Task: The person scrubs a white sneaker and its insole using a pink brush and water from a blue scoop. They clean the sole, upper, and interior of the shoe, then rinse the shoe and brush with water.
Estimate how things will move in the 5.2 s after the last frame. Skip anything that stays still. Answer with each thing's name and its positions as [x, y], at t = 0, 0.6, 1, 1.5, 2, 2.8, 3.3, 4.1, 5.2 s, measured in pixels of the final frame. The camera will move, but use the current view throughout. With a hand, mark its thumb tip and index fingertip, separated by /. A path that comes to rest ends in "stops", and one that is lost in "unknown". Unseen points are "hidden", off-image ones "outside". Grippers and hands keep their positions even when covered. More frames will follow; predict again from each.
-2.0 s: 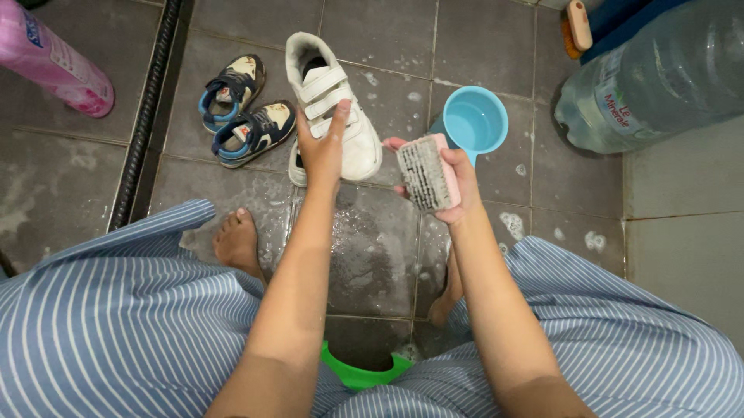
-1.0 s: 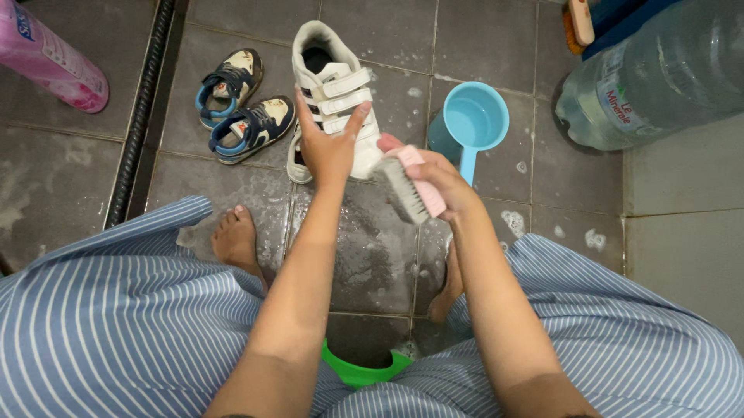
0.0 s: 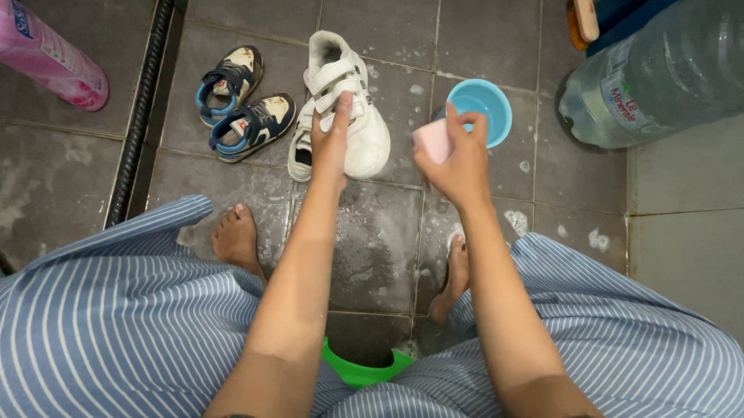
white sneaker with black stripes: [346, 104] [345, 101] [336, 100] [395, 129] [379, 134] [385, 141] [390, 141] [389, 141] [372, 130]
pink scrub brush: [434, 142] [406, 149] [424, 140] [447, 131] [428, 129] [469, 100] [443, 104] [465, 91] [420, 103]
left hand: [345, 97]/[341, 87] [371, 104]/[310, 92] [354, 98]/[298, 96] [366, 114]/[405, 151] [341, 118]/[403, 149] [351, 130]/[403, 160] [366, 127]/[396, 154] [345, 129]/[387, 168] [355, 127]/[398, 154]
right hand: [417, 150]/[446, 102] [392, 173]/[405, 126] [405, 154]/[424, 111] [432, 132]/[462, 102] [414, 136]/[441, 102] [454, 96]/[484, 70] [429, 107]/[460, 72] [453, 89]/[485, 58] [402, 116]/[431, 77]

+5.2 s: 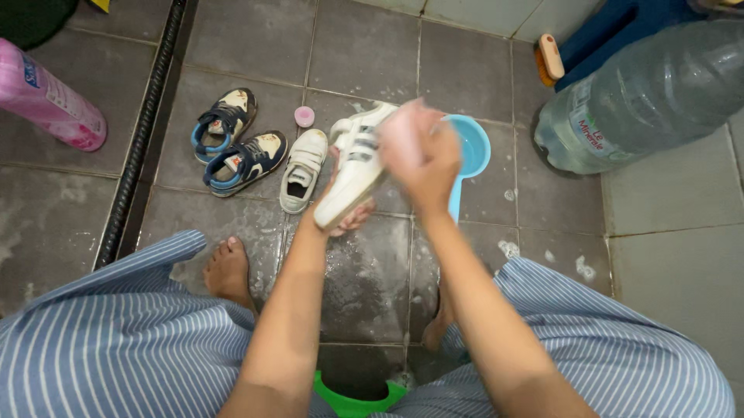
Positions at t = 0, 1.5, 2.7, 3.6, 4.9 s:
white sneaker with black stripes: [358, 160] [392, 175] [379, 192] stops
pink scrub brush: [401, 136] [463, 139] [409, 142] [416, 140] [422, 153]
left hand: [343, 158]/[384, 182] [387, 197]/[379, 156] [362, 147]/[394, 160] [362, 151]/[365, 152] [384, 176]/[379, 149]
right hand: [385, 148]/[410, 112] [466, 116]/[476, 104] [405, 166]/[421, 118] [424, 165]/[434, 118] [418, 169]/[429, 133]

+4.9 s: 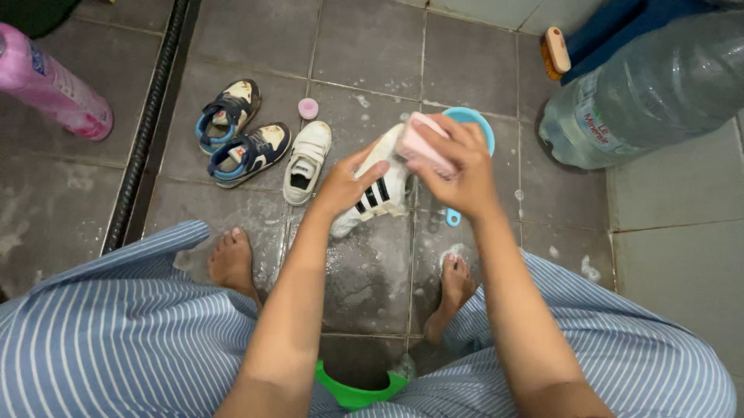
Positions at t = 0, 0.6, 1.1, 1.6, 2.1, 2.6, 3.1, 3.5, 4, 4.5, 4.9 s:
white sneaker with black stripes: [377, 186] [381, 180] [378, 176] [376, 174] [357, 154] [359, 152] [369, 154] [376, 156] [374, 157] [360, 151] [370, 150]
pink scrub brush: [425, 144] [446, 138] [453, 129] [468, 132] [438, 145] [446, 150] [423, 172] [425, 170] [430, 168] [449, 166] [417, 174]
left hand: [387, 167]/[382, 140] [382, 163]/[377, 138] [371, 150]/[371, 142] [360, 142]/[371, 140] [328, 121]/[333, 113] [328, 129]/[328, 115] [348, 138]/[331, 124] [358, 135]/[339, 120] [353, 136]/[343, 122] [321, 130]/[326, 122] [347, 135]/[334, 120]
right hand: [421, 160]/[433, 123] [433, 152]/[444, 117] [433, 148]/[449, 116] [447, 142]/[472, 106] [421, 152]/[441, 121] [436, 149]/[471, 116] [405, 161]/[422, 149] [413, 158]/[420, 151] [420, 161]/[425, 150] [435, 154]/[445, 143] [393, 167]/[408, 159]

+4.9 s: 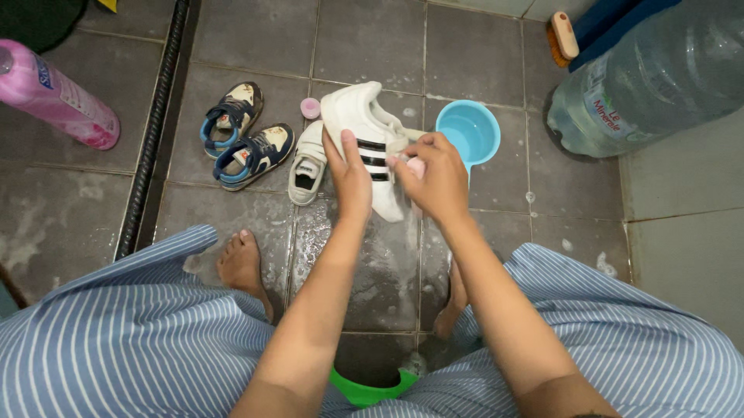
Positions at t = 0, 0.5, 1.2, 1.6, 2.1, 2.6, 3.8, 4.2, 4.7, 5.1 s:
white sneaker with black stripes: [367, 146] [365, 146] [357, 146] [350, 139] [353, 140] [357, 142] [356, 151] [353, 145] [352, 142] [371, 153]
pink scrub brush: [415, 170] [415, 171] [451, 162] [403, 178] [414, 172] [431, 164] [395, 164] [390, 153] [390, 150] [444, 136]
left hand: [343, 132]/[331, 117] [337, 133]/[328, 118] [310, 127]/[328, 115] [316, 132]/[308, 124] [318, 127]/[312, 119] [313, 126]/[314, 119] [325, 138]/[320, 129] [325, 132]/[329, 120] [320, 132]/[324, 121] [326, 138]/[332, 129]
right hand: [390, 163]/[405, 155] [400, 162]/[403, 154] [438, 147]/[444, 140] [376, 176]/[395, 166] [402, 162]/[405, 159] [424, 152]/[428, 150] [378, 183]/[416, 118] [381, 170]/[405, 120] [386, 166]/[408, 116] [431, 137]/[466, 100]

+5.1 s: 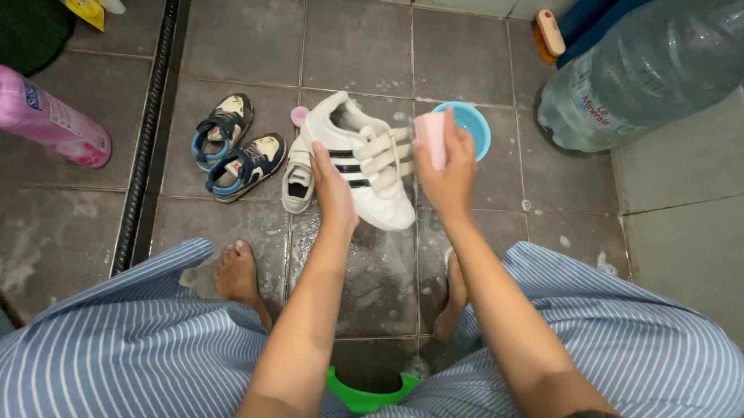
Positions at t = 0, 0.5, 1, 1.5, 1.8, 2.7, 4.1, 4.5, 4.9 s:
white sneaker with black stripes: [359, 160] [356, 165] [346, 158] [341, 156] [346, 161] stops
pink scrub brush: [429, 140] [413, 143] [426, 128] [444, 140] [398, 149] [386, 153] [386, 154] [407, 141] [416, 139]
left hand: [314, 148]/[320, 138] [310, 147]/[331, 135] [296, 139]/[316, 129] [292, 142]/[309, 131] [302, 142]/[316, 130] [313, 142]/[316, 131] [309, 142]/[316, 128] stops
right hand: [416, 142]/[448, 104] [405, 150]/[428, 113] [405, 145]/[439, 99] [432, 144]/[464, 114] [390, 161]/[409, 121] [379, 169]/[397, 127] [381, 168]/[399, 123] [397, 154]/[420, 112] [402, 151]/[428, 108]

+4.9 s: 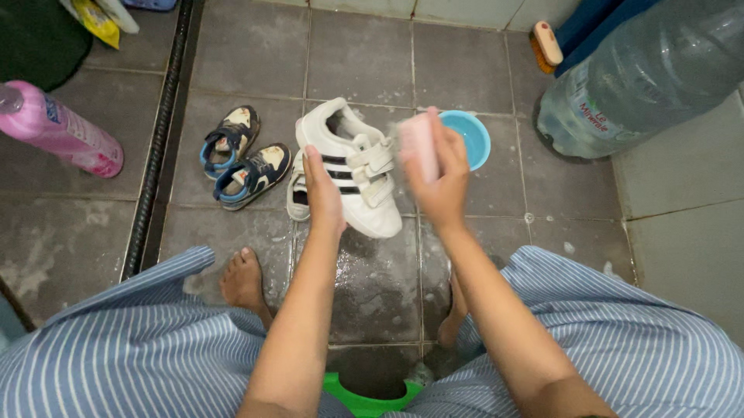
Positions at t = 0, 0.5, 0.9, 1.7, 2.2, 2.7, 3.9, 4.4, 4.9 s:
white sneaker with black stripes: [352, 168] [352, 163] [357, 165] [356, 163] [355, 158] [379, 166] [373, 161] [358, 162] [357, 142]
pink scrub brush: [416, 147] [429, 142] [412, 165] [457, 151] [389, 161] [414, 151] [426, 96] [393, 137] [404, 100]
left hand: [308, 152]/[317, 140] [312, 144]/[311, 134] [321, 145]/[324, 129] [320, 140]/[323, 124] [331, 143]/[342, 137] [391, 174]/[357, 139] [400, 155]/[370, 105] [385, 150]/[370, 110] [389, 140]/[349, 89]
right hand: [403, 159]/[427, 117] [420, 153]/[430, 113] [388, 165]/[413, 133] [443, 146]/[467, 121] [371, 174]/[396, 129] [392, 168]/[422, 121] [409, 123]/[418, 57] [393, 157]/[395, 97] [394, 126]/[403, 64]

